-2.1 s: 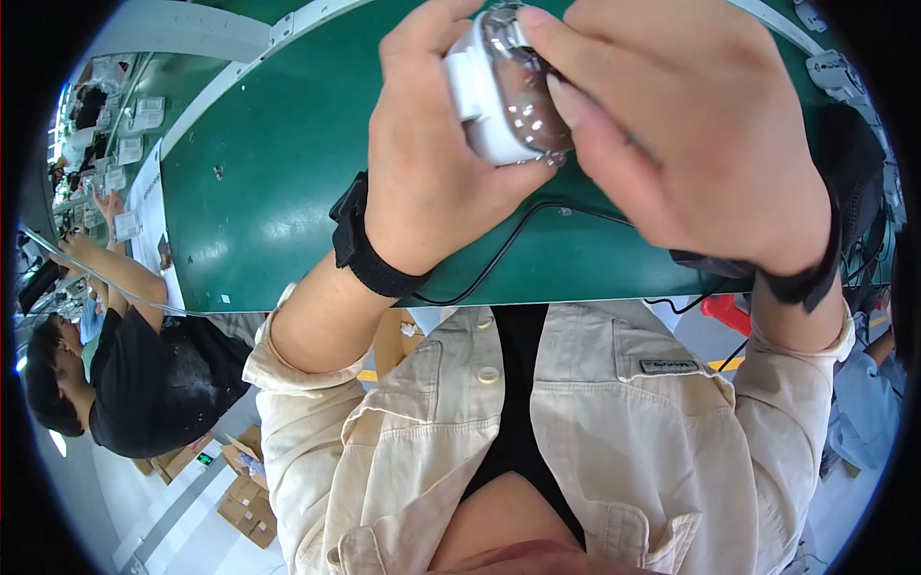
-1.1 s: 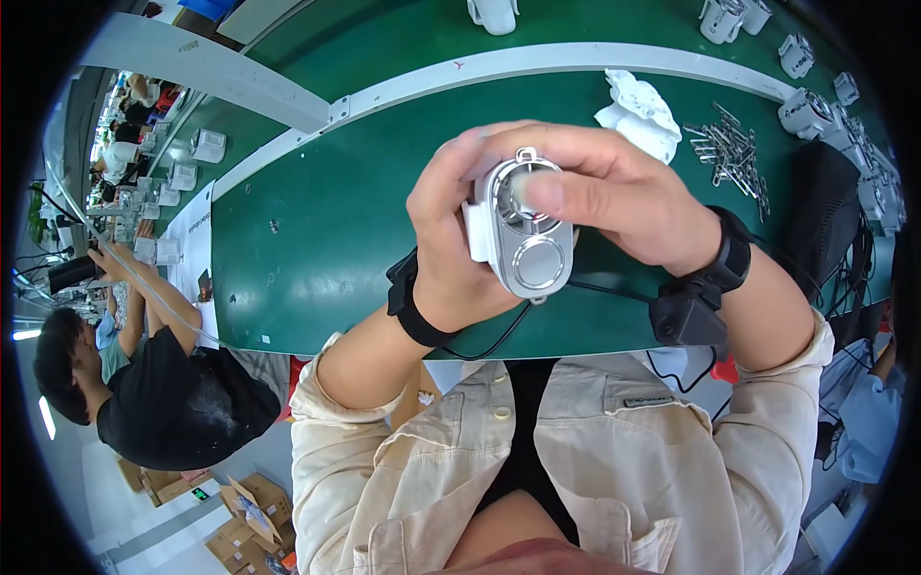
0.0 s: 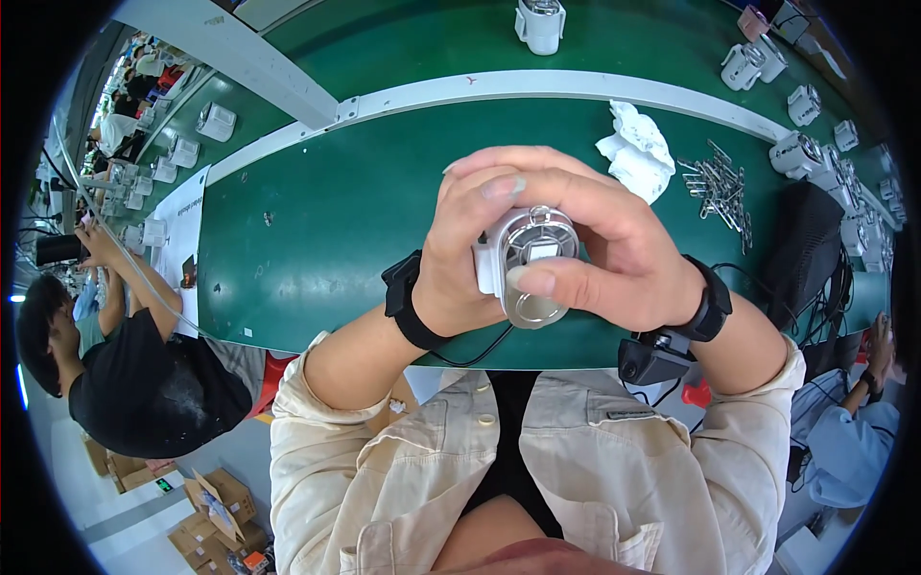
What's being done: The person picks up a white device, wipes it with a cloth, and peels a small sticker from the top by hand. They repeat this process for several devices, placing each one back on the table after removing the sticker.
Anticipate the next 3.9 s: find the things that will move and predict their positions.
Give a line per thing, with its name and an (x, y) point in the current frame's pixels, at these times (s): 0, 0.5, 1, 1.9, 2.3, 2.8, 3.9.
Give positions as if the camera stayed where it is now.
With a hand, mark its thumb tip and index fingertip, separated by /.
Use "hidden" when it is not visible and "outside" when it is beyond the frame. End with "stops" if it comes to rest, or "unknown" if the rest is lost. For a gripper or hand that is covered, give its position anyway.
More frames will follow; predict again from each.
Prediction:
white device with chrome top: (530, 264) (537, 270) (519, 222) (527, 215) (530, 207) (531, 215) (523, 255)
left hand: (569, 268)/(519, 191) (572, 261)/(558, 206) (571, 269)/(489, 126) (554, 233)/(493, 127) (545, 229)/(496, 127) (558, 253)/(510, 128) (564, 262)/(497, 173)
right hand: (527, 285)/(487, 202) (550, 258)/(479, 214) (533, 158)/(481, 167) (576, 209)/(547, 178) (577, 196)/(563, 174) (541, 166)/(513, 126) (526, 257)/(483, 194)

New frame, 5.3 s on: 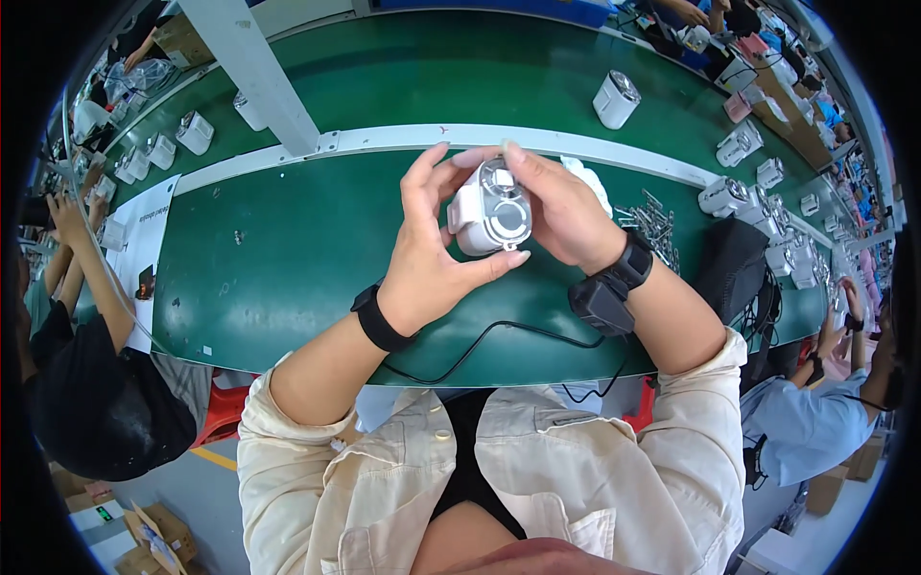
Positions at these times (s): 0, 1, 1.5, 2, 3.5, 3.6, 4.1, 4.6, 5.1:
white device with chrome top: (492, 208) (520, 88) stops
white device with chrome top: (616, 99) (616, 99) (630, 94) (416, 247) (468, 248) (466, 251) (483, 261) (474, 244) (474, 251)
left hand: (518, 262)/(450, 146) (495, 234)/(427, 145) (514, 231)/(444, 143) (524, 282)/(478, 146) (501, 268)/(443, 203) (499, 267)/(442, 206) (505, 297)/(473, 211) (484, 259)/(448, 202) (502, 283)/(454, 203)
right hand: (515, 143)/(462, 164) (550, 45)/(560, 46) (628, 93)/(657, 74) (510, 254)/(493, 171) (525, 253)/(532, 216) (522, 257)/(527, 221) (542, 246)/(531, 211) (533, 237)/(529, 207) (528, 238)/(524, 210)

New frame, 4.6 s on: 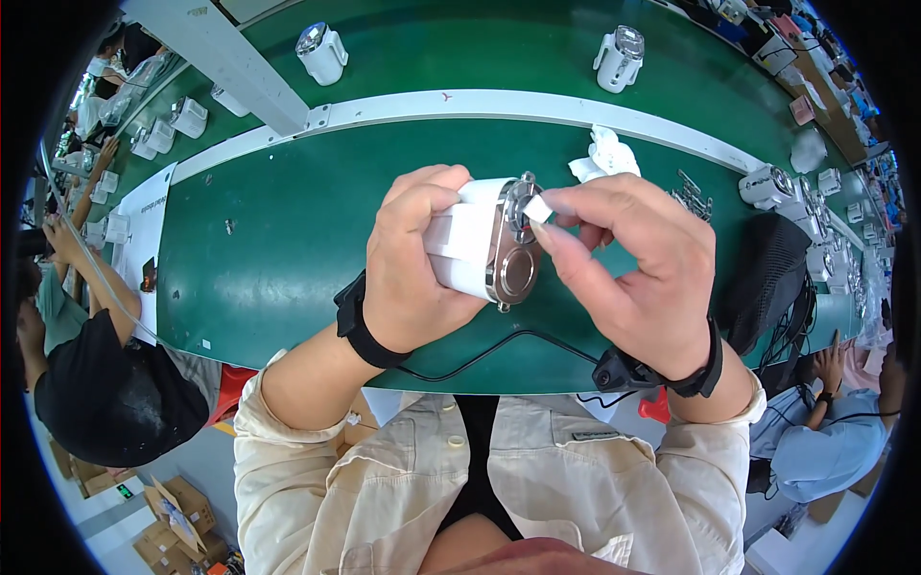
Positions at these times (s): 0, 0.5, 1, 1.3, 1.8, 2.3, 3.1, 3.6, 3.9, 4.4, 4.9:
white device with chrome top: (485, 240) (486, 247) (485, 249) (481, 240) (495, 253) (497, 271) (501, 293) (496, 300) (490, 303) (492, 289) (552, 47)
left hand: (500, 251)/(450, 190) (520, 283)/(459, 190) (511, 274)/(453, 193) (501, 265)/(447, 189) (511, 295)/(469, 190) (517, 314)/(478, 206) (512, 327)/(476, 226) (518, 312)/(469, 231) (513, 322)/(463, 233) (516, 314)/(469, 224) (509, 222)/(416, 134)
right hand: (558, 238)/(554, 201) (552, 238)/(547, 205) (549, 244)/(546, 208) (553, 248)/(536, 202) (562, 225)/(535, 161) (532, 247)/(474, 203) (543, 277)/(476, 192) (554, 277)/(461, 203) (555, 292)/(464, 206) (547, 282)/(465, 198) (566, 4)/(550, 18)

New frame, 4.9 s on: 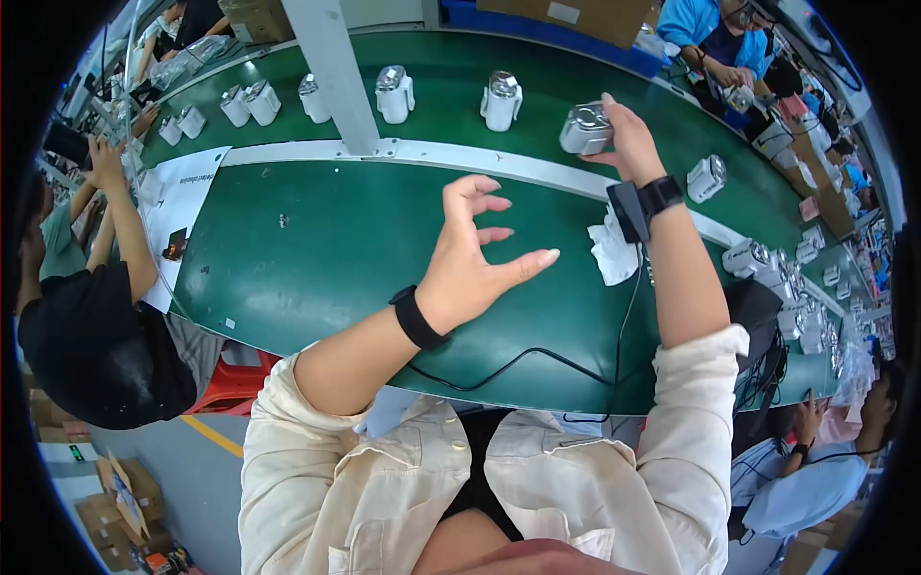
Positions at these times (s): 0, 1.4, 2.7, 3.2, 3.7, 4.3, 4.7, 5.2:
white device with chrome top: (586, 129) (709, 185) stops
white device with chrome top: (501, 101) (516, 256) (518, 264) (513, 256) (507, 252) (500, 250) stops
left hand: (550, 261)/(490, 183) (539, 277)/(511, 191) (539, 280)/(510, 210) (525, 258)/(503, 205) (518, 258)/(503, 206) (521, 261)/(497, 204) (513, 258)/(493, 205) (535, 285)/(497, 206)
right hand: (605, 96)/(589, 105) (567, 269)/(582, 248) (569, 254)/(566, 234) (564, 255)/(560, 224) (563, 262)/(560, 228) (560, 256)/(558, 226) (560, 264)/(556, 227) (570, 248)/(562, 203)

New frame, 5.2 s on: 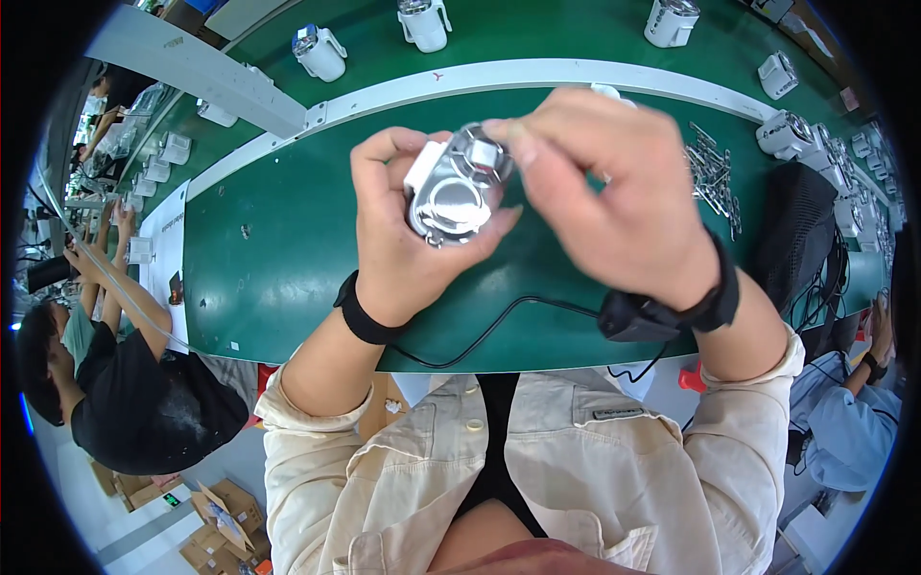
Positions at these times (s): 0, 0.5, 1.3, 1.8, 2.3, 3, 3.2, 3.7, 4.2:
white device with chrome top: (458, 185) (476, 215) (477, 243) (478, 260) (470, 264) (482, 258) (494, 253) (495, 250) (487, 222)
left hand: (508, 220)/(421, 138) (526, 257)/(438, 153) (527, 274)/(425, 175) (532, 283)/(408, 197) (529, 265)/(410, 194) (538, 281)/(430, 187) (538, 274)/(445, 165) (508, 289)/(465, 166) (507, 263)/(426, 144)
right hand: (530, 165)/(497, 105) (496, 178)/(450, 157) (514, 209)/(446, 177) (532, 230)/(431, 175) (496, 282)/(415, 208) (583, 278)/(546, 226) (612, 289)/(578, 245) (616, 289)/(592, 230) (670, 272)/(650, 207)

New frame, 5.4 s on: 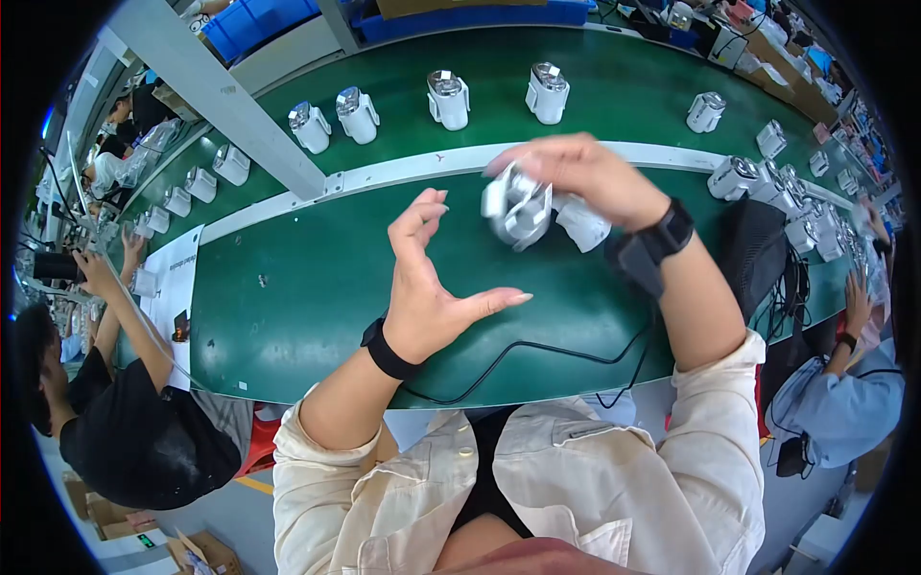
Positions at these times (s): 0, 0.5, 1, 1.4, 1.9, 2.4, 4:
white device with chrome top: (517, 206) (507, 268) (503, 269) (505, 270) (510, 272) (513, 275) (604, 102)
left hand: (514, 296)/(439, 208) (520, 307)/(474, 189) (519, 309)/(479, 204) (519, 317)/(491, 222) (519, 319)/(499, 229) (517, 317)/(507, 236) (497, 255)/(424, 173)
right hand: (526, 173)/(497, 178) (506, 211)/(467, 231) (512, 216)/(469, 225) (533, 250)/(477, 220) (535, 257)/(481, 227) (538, 260)/(483, 228) (603, 104)/(595, 51)

